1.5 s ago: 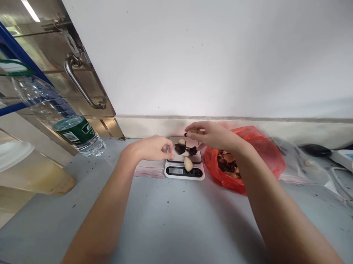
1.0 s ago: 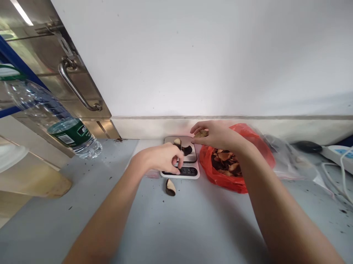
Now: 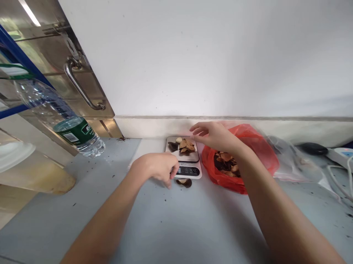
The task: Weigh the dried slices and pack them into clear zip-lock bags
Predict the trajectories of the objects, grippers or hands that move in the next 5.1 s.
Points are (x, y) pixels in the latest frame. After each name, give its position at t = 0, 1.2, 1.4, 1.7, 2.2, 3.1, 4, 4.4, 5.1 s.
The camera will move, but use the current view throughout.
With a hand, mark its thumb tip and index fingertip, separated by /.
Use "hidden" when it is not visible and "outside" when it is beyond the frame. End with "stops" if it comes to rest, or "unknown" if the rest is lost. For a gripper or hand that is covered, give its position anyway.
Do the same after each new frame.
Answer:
clear zip-lock bag: hidden hidden hidden hidden hidden (154, 133) (162, 145) (158, 144) (162, 147)
left hand: (166, 189)/(168, 181) (142, 167)/(149, 162) (142, 170)/(149, 162) (144, 174)/(147, 161) (137, 167)/(146, 164) (146, 126)/(146, 128) (168, 161)/(169, 133) (159, 158)/(161, 141) (164, 162)/(170, 146)
right hand: (191, 138)/(189, 136) (229, 155)/(248, 151) (214, 154)/(211, 154) (196, 157)/(186, 155) (194, 156)/(185, 155) (156, 134)/(158, 147) (156, 139)/(163, 143) (179, 150)/(179, 141) (181, 155)/(174, 138)

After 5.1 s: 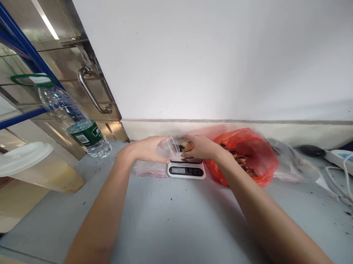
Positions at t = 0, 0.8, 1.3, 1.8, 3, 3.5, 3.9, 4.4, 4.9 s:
bunch of dried slices: (186, 146) (191, 147) (182, 142) (180, 148) (183, 150) (188, 148) (186, 141) (183, 148) (180, 158)
clear zip-lock bag: (168, 148) (168, 150) (171, 147) (160, 144) (161, 147) (166, 150) (165, 150) (169, 145) (178, 151)
left hand: (170, 162)/(175, 147) (172, 164)/(175, 150) (177, 160)/(181, 144) (163, 155)/(166, 145) (163, 160)/(161, 153) (169, 163)/(168, 157) (169, 163)/(168, 156) (177, 153)/(177, 141) (177, 146)/(180, 133)
right hand: (185, 156)/(179, 140) (186, 146)/(188, 144) (176, 146)/(173, 130) (195, 193)/(188, 189) (185, 151)/(176, 153) (191, 153)/(185, 155) (184, 146)/(182, 144) (180, 139)/(172, 134) (183, 140)/(194, 140)

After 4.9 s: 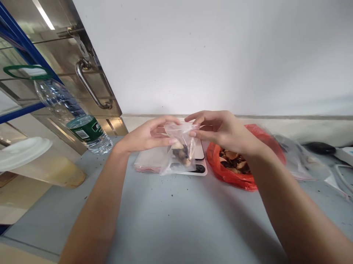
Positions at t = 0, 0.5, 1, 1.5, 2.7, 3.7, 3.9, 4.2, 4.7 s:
bunch of dried slices: (181, 154) (195, 161) (182, 169) (188, 155) (189, 155) (189, 154) (192, 155) (188, 160) (191, 157)
clear zip-lock bag: (179, 147) (193, 155) (184, 157) (189, 144) (189, 139) (192, 141) (193, 143) (192, 147) (195, 145)
left hand: (179, 142)/(182, 128) (185, 154)/(177, 154) (185, 152)/(174, 158) (181, 137)/(174, 130) (183, 124)/(176, 128) (186, 129)/(183, 133) (188, 129)/(184, 138) (189, 130)/(182, 139) (190, 126)/(185, 134)
right hand: (185, 135)/(196, 136) (196, 146)/(216, 144) (192, 161)/(200, 157) (197, 145)/(201, 134) (196, 140)/(205, 135) (206, 130)/(220, 137) (206, 131)/(220, 138) (202, 133)/(217, 140) (202, 135)/(218, 142)

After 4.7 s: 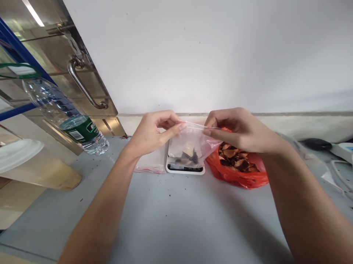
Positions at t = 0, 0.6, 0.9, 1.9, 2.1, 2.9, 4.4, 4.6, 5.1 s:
bunch of dried slices: (188, 157) (187, 158) (189, 162) (190, 146) (209, 159) hidden hidden hidden hidden
clear zip-lock bag: (191, 144) (192, 148) (193, 152) (200, 140) (218, 146) (296, 141) stops
left hand: (186, 125)/(181, 133) (190, 130)/(187, 139) (191, 132)/(186, 142) (202, 124)/(203, 131) (224, 117)/(235, 116) (242, 160)/(239, 160) (208, 164)/(206, 156) (204, 164)/(204, 158) (206, 165)/(204, 160)
right hand: (198, 133)/(214, 140) (194, 134)/(201, 143) (183, 135)/(207, 145) (202, 141)/(199, 130) (222, 136)/(218, 143) (305, 140)/(279, 141) (234, 172)/(222, 153) (243, 180)/(224, 166) (242, 172)/(218, 152)

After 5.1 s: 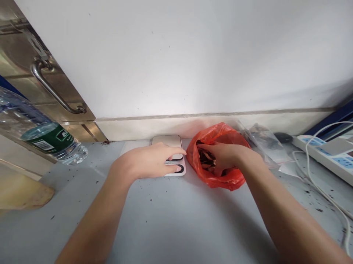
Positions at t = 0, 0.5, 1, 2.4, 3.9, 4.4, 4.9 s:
bunch of dried slices: hidden (210, 151) (218, 145) (164, 146) (167, 149) stops
left hand: (182, 168)/(183, 162) (182, 167)/(182, 162) (175, 164)/(176, 150) (149, 151)/(152, 144) (161, 146)/(164, 145) (155, 142)/(155, 140) (129, 174)/(136, 166)
right hand: (219, 171)/(199, 152) (217, 155)/(210, 157) (214, 151)/(224, 152) (162, 153)/(164, 139) (201, 151)/(194, 150) (199, 140)/(202, 139) (201, 137)/(194, 128)

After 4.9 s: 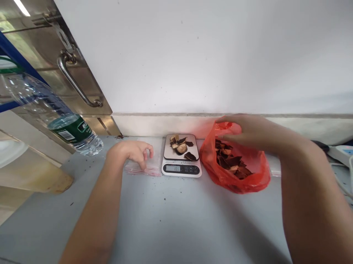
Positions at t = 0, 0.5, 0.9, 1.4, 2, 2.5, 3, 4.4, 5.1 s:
clear zip-lock bag: (145, 159) (148, 145) (159, 133) (167, 128) (161, 138) (151, 140) (160, 146) (165, 147) (154, 144)
left hand: (144, 170)/(150, 162) (144, 146)/(147, 145) (155, 133)/(157, 128) (163, 123)/(164, 115) (165, 157)/(169, 123) (156, 157)/(155, 138) (165, 165)/(167, 144) (169, 165)/(167, 146) (160, 158)/(158, 140)
right hand: (222, 138)/(214, 127) (197, 122)/(190, 122) (161, 134)/(158, 128) (170, 132)/(173, 139) (165, 138)/(163, 138) (188, 144)/(190, 134) (189, 156)/(186, 150) (186, 141)/(190, 144) (177, 147)/(171, 146)

